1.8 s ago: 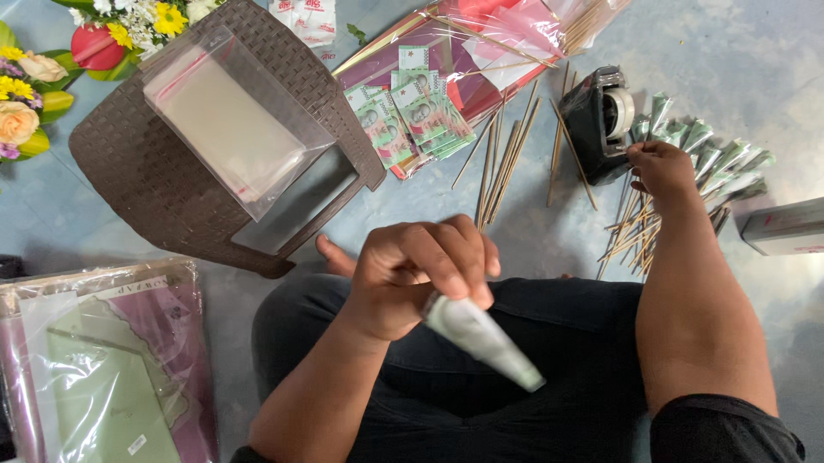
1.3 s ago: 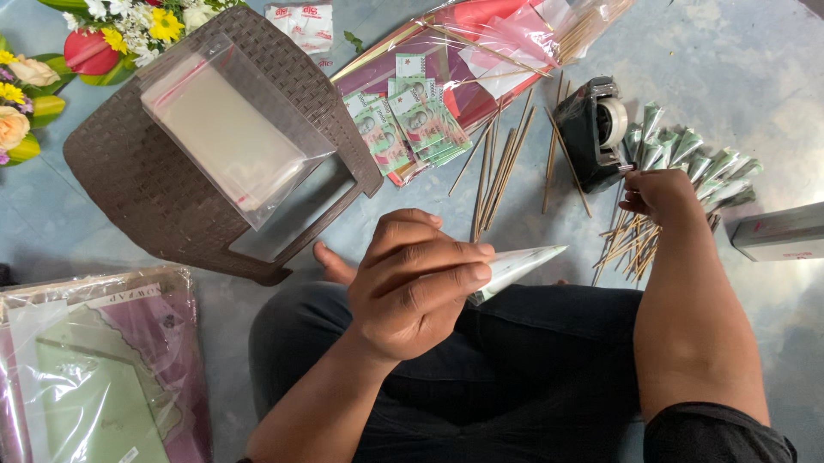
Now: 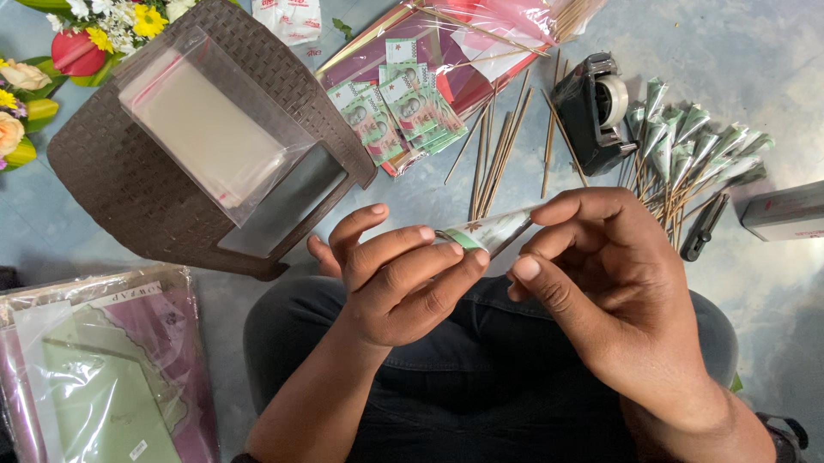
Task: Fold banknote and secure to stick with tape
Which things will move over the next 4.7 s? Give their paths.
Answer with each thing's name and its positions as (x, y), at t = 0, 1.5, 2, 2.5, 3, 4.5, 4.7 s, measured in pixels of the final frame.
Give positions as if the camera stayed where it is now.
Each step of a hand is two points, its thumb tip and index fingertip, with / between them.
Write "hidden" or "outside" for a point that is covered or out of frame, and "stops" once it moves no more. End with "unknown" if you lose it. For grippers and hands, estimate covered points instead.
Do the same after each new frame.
green banknote cone: (489, 233) (499, 237) (477, 269) (493, 233) (439, 210) (343, 135) (353, 136)
left hand: (483, 244)/(478, 272) (476, 255)/(482, 270) (465, 236)/(482, 249) (467, 247)/(480, 190) (480, 231)/(483, 197) (383, 162)/(373, 144) (389, 160)/(382, 138)
right hand: (520, 265)/(543, 220) (508, 262)/(541, 236) (508, 257)/(506, 233) (523, 214)/(513, 196) (478, 233)/(442, 208) (489, 172)/(496, 179) (487, 158)/(489, 160)

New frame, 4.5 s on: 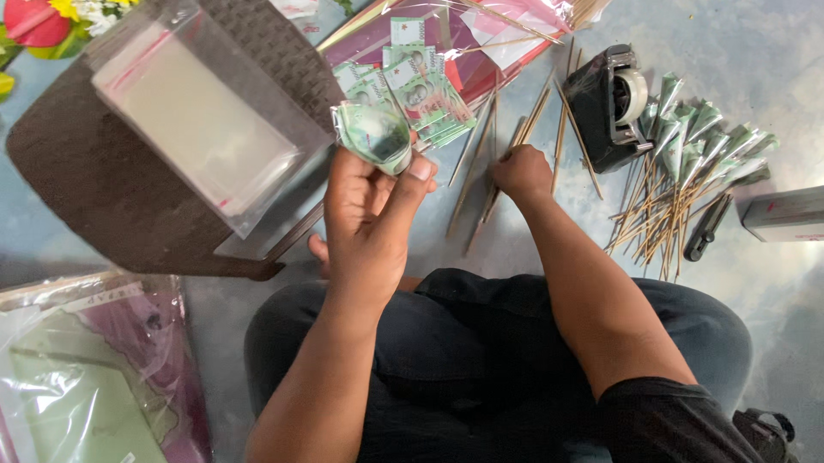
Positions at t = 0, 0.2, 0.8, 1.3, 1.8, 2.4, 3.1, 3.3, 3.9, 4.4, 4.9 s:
green banknote cone: (376, 136) (386, 136) (378, 143) (413, 144) (410, 144) (403, 141) (379, 135) (376, 137) (406, 143) (427, 154) (517, 237)
bamboo stick: hidden hidden hidden hidden hidden hidden hidden hidden (521, 35) (701, 86) (715, 218)
bamboo stick: (560, 139) (560, 139) (560, 139) (558, 135) (530, 175) (495, 177) stops
thin bamboo stick: hidden hidden hidden hidden hidden hidden (526, 98) (507, 147) stops
left hand: (422, 168)/(408, 147) (427, 166)/(417, 140) (427, 168)/(405, 145) (455, 173)/(436, 154) (454, 168)/(437, 149) (451, 167)/(431, 148) (432, 153)/(412, 136) (423, 160)/(404, 138) (441, 161)/(429, 149) (462, 182)/(447, 160) (521, 259)/(524, 236)
right hand: (497, 165)/(505, 172) (498, 151)/(499, 152) (548, 147)/(557, 131) (549, 157)/(564, 161) (526, 187)/(530, 189) (542, 169)/(540, 155) (541, 173)/(534, 160) (539, 173)/(535, 172) (491, 62)/(491, 58) (811, 15)/(823, 29) outside

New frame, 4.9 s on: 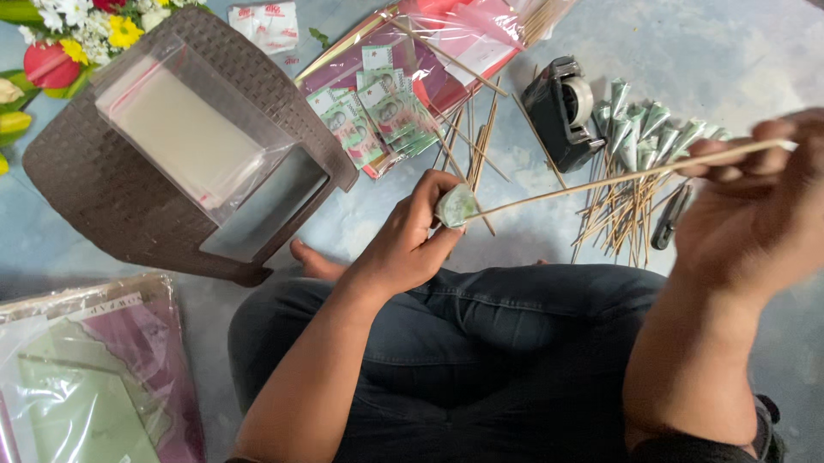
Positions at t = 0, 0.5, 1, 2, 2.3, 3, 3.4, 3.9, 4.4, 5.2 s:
green banknote cone: (456, 207) (465, 211) (460, 210) (447, 205) (446, 201) (448, 216) (441, 241) (449, 225) stops
bamboo stick: (624, 179) (604, 187) (537, 191) (501, 188) (500, 192) (478, 213) (456, 237) (463, 221) stops
left hand: (461, 226)/(461, 205) (466, 224)/(470, 216) (455, 227)/(466, 202) (449, 220)/(448, 198) (450, 218)/(445, 190) (442, 239)/(445, 210) (445, 269)/(440, 242) (448, 253)/(444, 232) stops
right hand: (809, 138)/(781, 136) (771, 163)/(732, 166) (510, 214)/(516, 173) (437, 217)/(437, 208) (443, 208)/(445, 207) (454, 228)/(453, 216) (439, 251)/(439, 242) (439, 240)/(440, 227) (445, 243)/(446, 227) (445, 244)/(448, 232)

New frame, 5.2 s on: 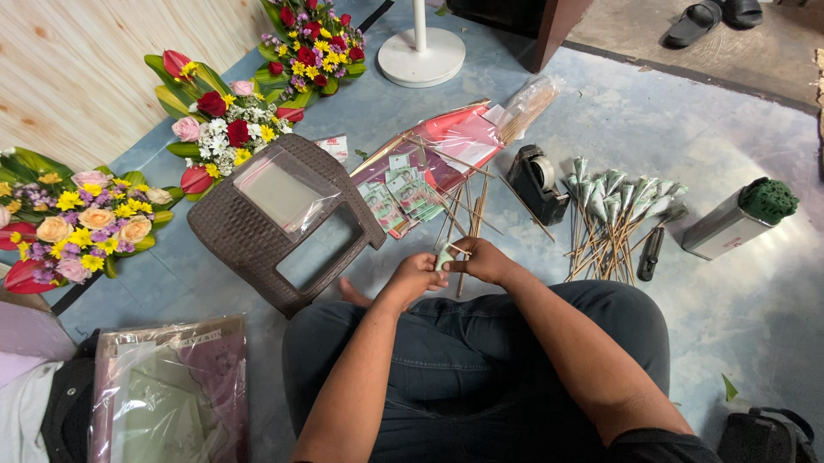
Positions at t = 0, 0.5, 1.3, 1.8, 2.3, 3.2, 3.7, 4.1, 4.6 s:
bamboo stick: (460, 250) (462, 247) (459, 249) (462, 245) (513, 205) (506, 206) (502, 214) (493, 220) (483, 220)
left hand: (447, 276)/(446, 263) (445, 275)/(439, 259) (447, 277)/(441, 260) (449, 274)/(439, 257) (434, 265)/(434, 244) (441, 267)/(442, 257) stops
right hand: (444, 265)/(446, 259) (441, 264)/(443, 257) (441, 267)/(444, 258) (444, 261)/(446, 256) (538, 175)/(511, 177) (494, 204)/(485, 219) (497, 204)/(489, 220) (479, 222)/(481, 234) (483, 213)/(483, 212)

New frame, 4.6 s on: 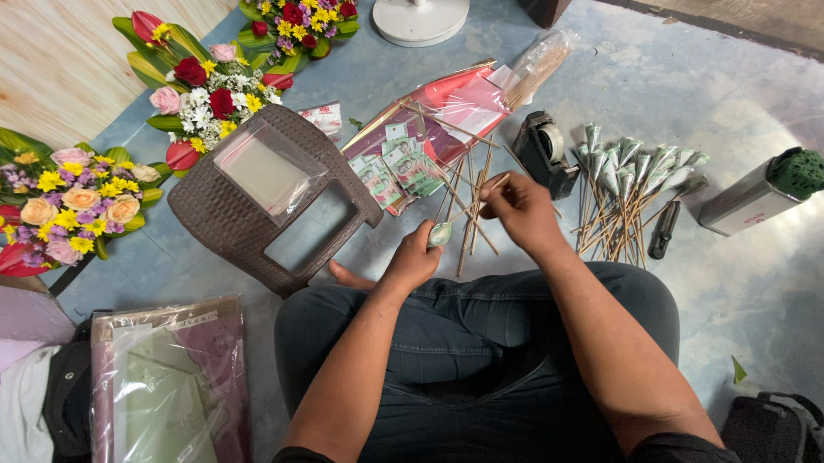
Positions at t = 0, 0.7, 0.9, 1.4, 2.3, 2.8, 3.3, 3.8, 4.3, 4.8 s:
green banknote cone: (439, 235) (461, 194) (464, 183) (462, 175) (452, 166) (412, 150) (406, 158) (404, 156) (392, 169) (397, 174)
bamboo stick: (479, 199) (480, 155) (484, 145) (469, 162) (457, 165) (411, 159) (412, 168) (413, 170) (396, 167) (396, 171)
left hand: (439, 255)/(439, 237) (461, 207)/(457, 184) (472, 202)/(467, 182) (472, 185)/(472, 178) (460, 177)/(458, 176) (428, 161)/(423, 145) (424, 164)/(422, 149) (421, 162)/(423, 169) (410, 171)/(413, 184) (410, 176)/(408, 189)
right hand: (478, 192)/(479, 191) (469, 165)/(466, 160) (485, 143)/(485, 141) (478, 154)/(479, 147) (485, 146)/(482, 127) (429, 214)/(420, 204) (432, 212)/(423, 208) (437, 216)/(429, 214) (574, 160)/(583, 165) (567, 163)/(569, 169)

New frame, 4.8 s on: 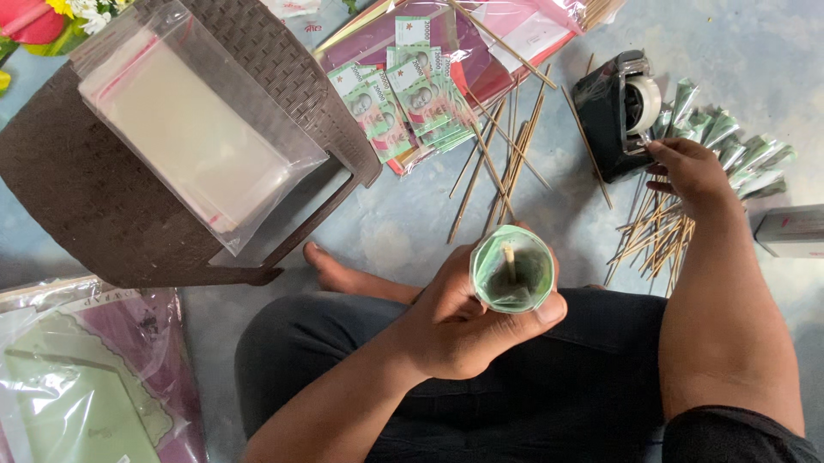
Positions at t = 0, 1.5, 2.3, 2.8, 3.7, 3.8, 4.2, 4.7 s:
green banknote cone: (512, 270) (380, 188) (559, 283) (579, 409) (576, 420) (576, 415) (580, 422) (583, 429)
bamboo stick: (510, 264) (391, 180) (598, 269) (625, 417) (627, 422) (627, 418) (624, 420) (614, 410)
piece of clear tape: (646, 141) (498, 205) hidden hidden hidden (671, 409) (653, 413) (661, 401)
left hand: (555, 304)/(534, 313) (439, 204)/(444, 215) (566, 339)/(538, 337) outside/(529, 448) outside/(525, 459) outside/(523, 453) outside/(525, 458) outside
right hand: (649, 144)/(646, 150) (490, 261)/(495, 192) (692, 315)/(662, 299) (708, 436)/(634, 390) (710, 410)/(656, 364) (704, 422)/(657, 379) (710, 385)/(659, 342) (677, 402)/(657, 318)

